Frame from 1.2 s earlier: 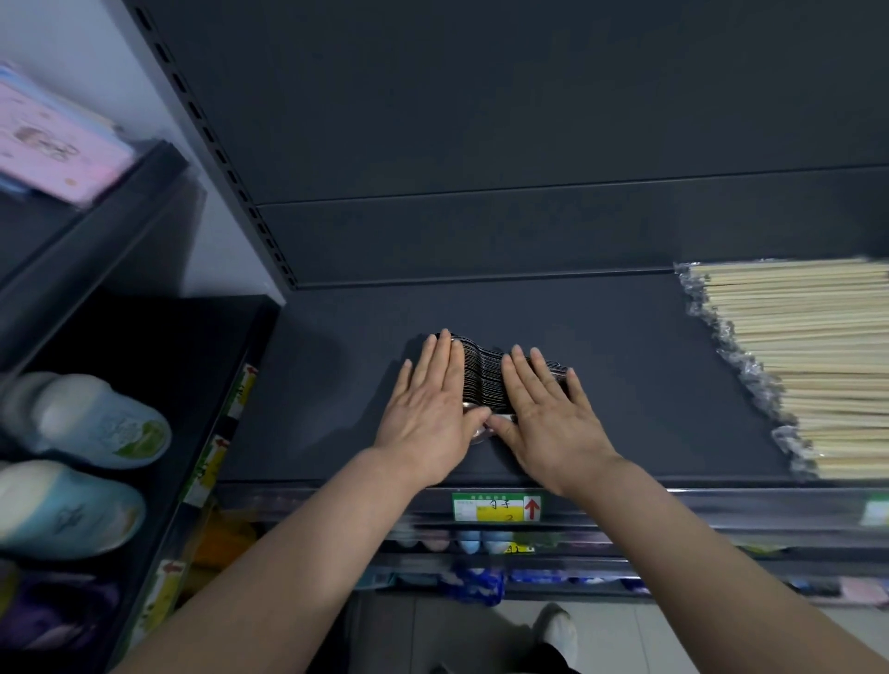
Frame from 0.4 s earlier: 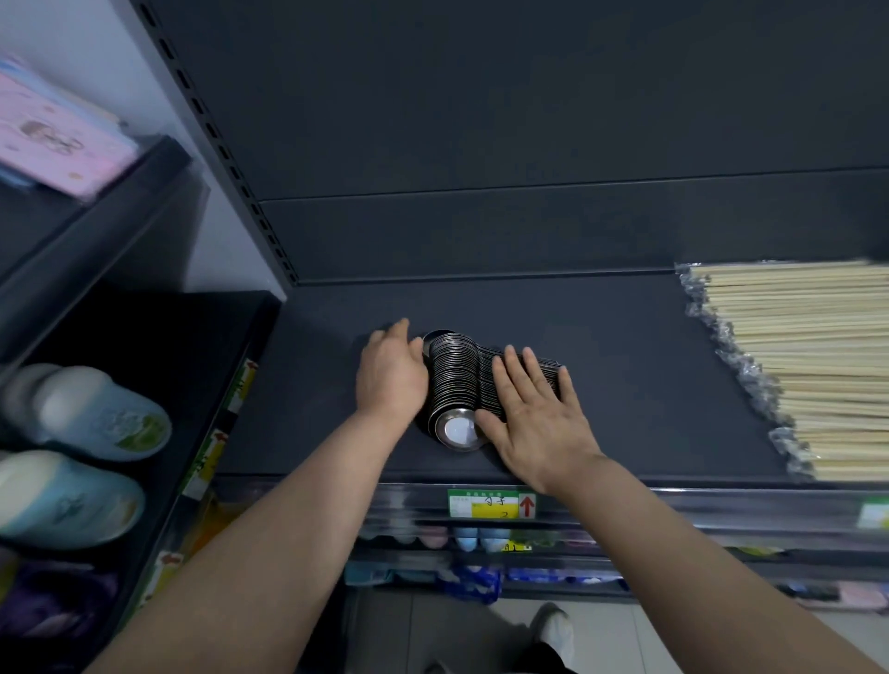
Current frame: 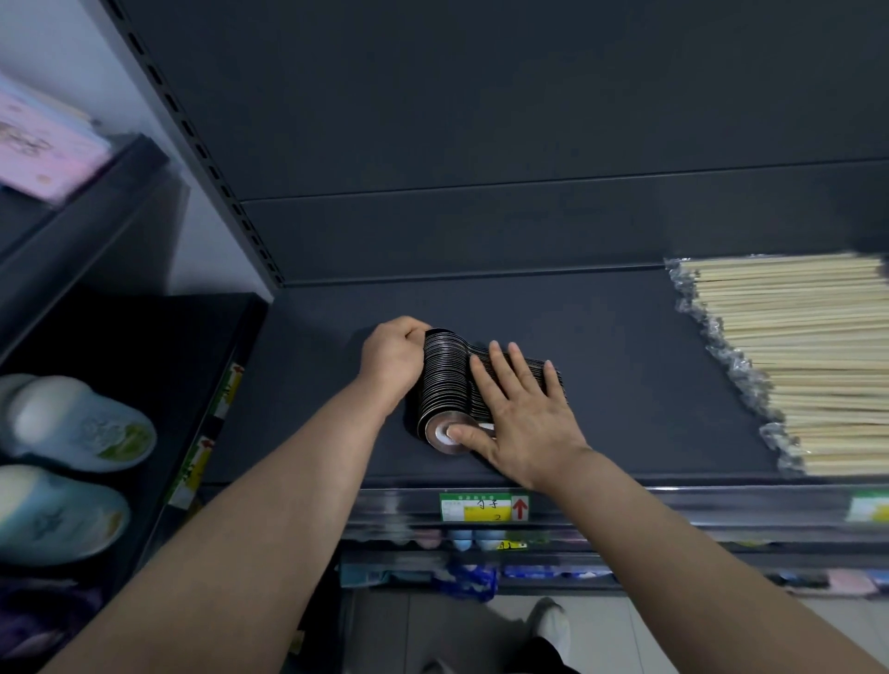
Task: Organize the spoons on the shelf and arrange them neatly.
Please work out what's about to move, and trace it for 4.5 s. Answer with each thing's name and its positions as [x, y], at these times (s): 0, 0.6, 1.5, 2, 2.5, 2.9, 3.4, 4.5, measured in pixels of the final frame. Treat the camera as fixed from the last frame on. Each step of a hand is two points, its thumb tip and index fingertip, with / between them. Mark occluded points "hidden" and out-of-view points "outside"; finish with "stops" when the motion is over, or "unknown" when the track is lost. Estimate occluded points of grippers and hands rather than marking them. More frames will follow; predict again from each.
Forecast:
stack of metal spoons: [464, 385] [463, 377] [460, 376] [460, 382] [461, 389] [459, 389] [462, 396] [483, 410]
left hand: [418, 329]/[439, 333] [446, 340]/[431, 303] [466, 389]/[438, 328] [466, 398]/[429, 335] [417, 310]/[413, 298] [430, 314]/[447, 320] [431, 317]/[450, 316] [455, 364]/[471, 340]
right hand: [454, 421]/[476, 349] [451, 410]/[473, 343] [457, 433]/[469, 359] [456, 442]/[472, 368] [462, 393]/[477, 340] [460, 375]/[478, 327] [463, 371]/[492, 326] [520, 398]/[525, 376]

